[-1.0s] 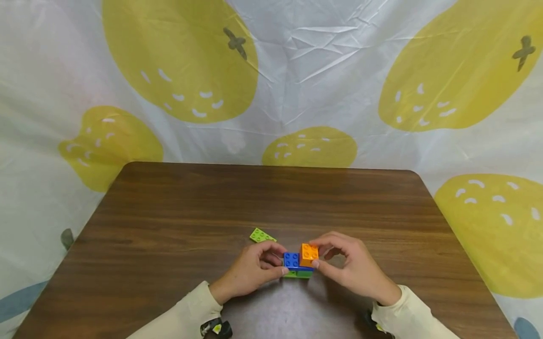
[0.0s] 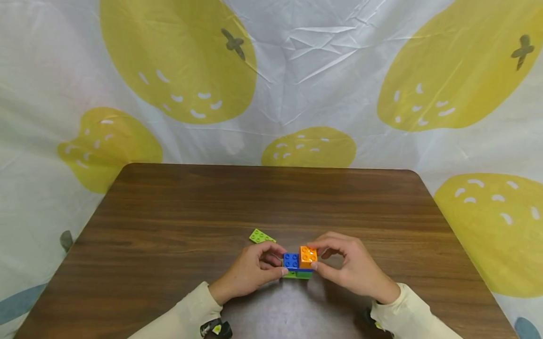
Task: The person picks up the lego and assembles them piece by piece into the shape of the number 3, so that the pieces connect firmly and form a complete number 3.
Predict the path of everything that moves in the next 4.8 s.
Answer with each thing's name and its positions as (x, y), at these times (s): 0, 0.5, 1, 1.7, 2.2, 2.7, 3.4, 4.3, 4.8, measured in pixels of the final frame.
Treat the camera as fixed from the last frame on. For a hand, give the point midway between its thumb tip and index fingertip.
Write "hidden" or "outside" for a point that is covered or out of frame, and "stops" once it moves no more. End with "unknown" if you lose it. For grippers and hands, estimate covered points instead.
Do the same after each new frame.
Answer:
right hand: (309, 252) (308, 252) (308, 253) (308, 253) (309, 251) (309, 246) (301, 229) (286, 225) (279, 228)

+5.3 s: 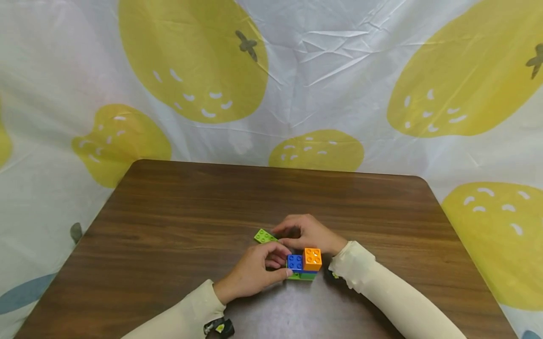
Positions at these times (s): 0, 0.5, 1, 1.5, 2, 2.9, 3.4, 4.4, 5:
lime green flat lego plate: (266, 237) (265, 237) (267, 238) (268, 237) (271, 235) (272, 234) (276, 232) (282, 226) (290, 221)
right hand: (279, 234) (279, 242) (279, 238) (280, 238) (280, 234) (280, 233) (285, 230) (291, 225) (298, 221)

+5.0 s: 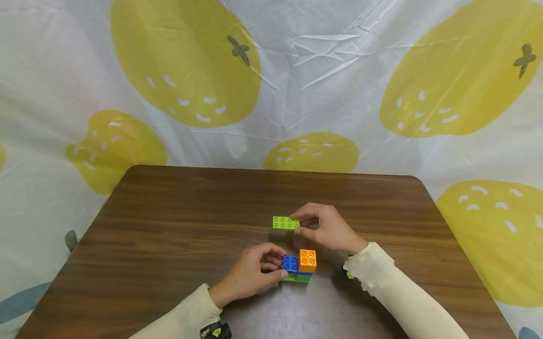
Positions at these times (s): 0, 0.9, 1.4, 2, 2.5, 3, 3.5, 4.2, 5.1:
lime green flat lego plate: (286, 223) (291, 223) (294, 227) (297, 238) (299, 246) (300, 251) stops
right hand: (295, 223) (300, 223) (303, 227) (305, 238) (307, 245) (308, 250) (309, 252) stops

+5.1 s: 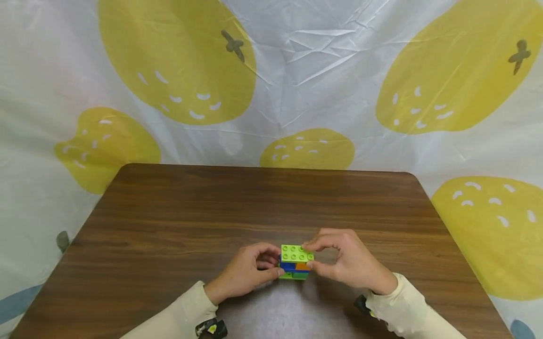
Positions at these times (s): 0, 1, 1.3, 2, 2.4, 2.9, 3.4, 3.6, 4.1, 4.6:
orange square lego brick: (302, 266) (302, 266) (302, 266) (303, 267) (303, 265) (301, 261) (299, 252) (298, 250) (294, 240) (294, 238)
lime green flat lego plate: (297, 253) (297, 253) (297, 254) (297, 254) (297, 252) (296, 246) (294, 236) (294, 234) (289, 227) (287, 224)
blue and green lego stack: (294, 271) (293, 271) (294, 272) (293, 272) (293, 271) (293, 270) (292, 265) (291, 263) (289, 255) (288, 253)
left hand: (285, 258) (286, 258) (285, 257) (285, 257) (285, 257) (285, 255) (284, 249) (282, 245) (279, 237) (278, 235)
right hand: (305, 253) (306, 250) (307, 251) (306, 258) (306, 258) (306, 254) (305, 247) (305, 244) (302, 235) (301, 235)

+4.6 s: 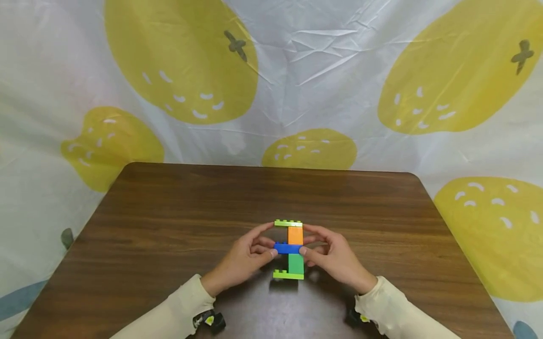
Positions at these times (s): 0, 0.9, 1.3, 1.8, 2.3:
blue and green lego stack: (289, 251) (285, 245) (283, 243) stops

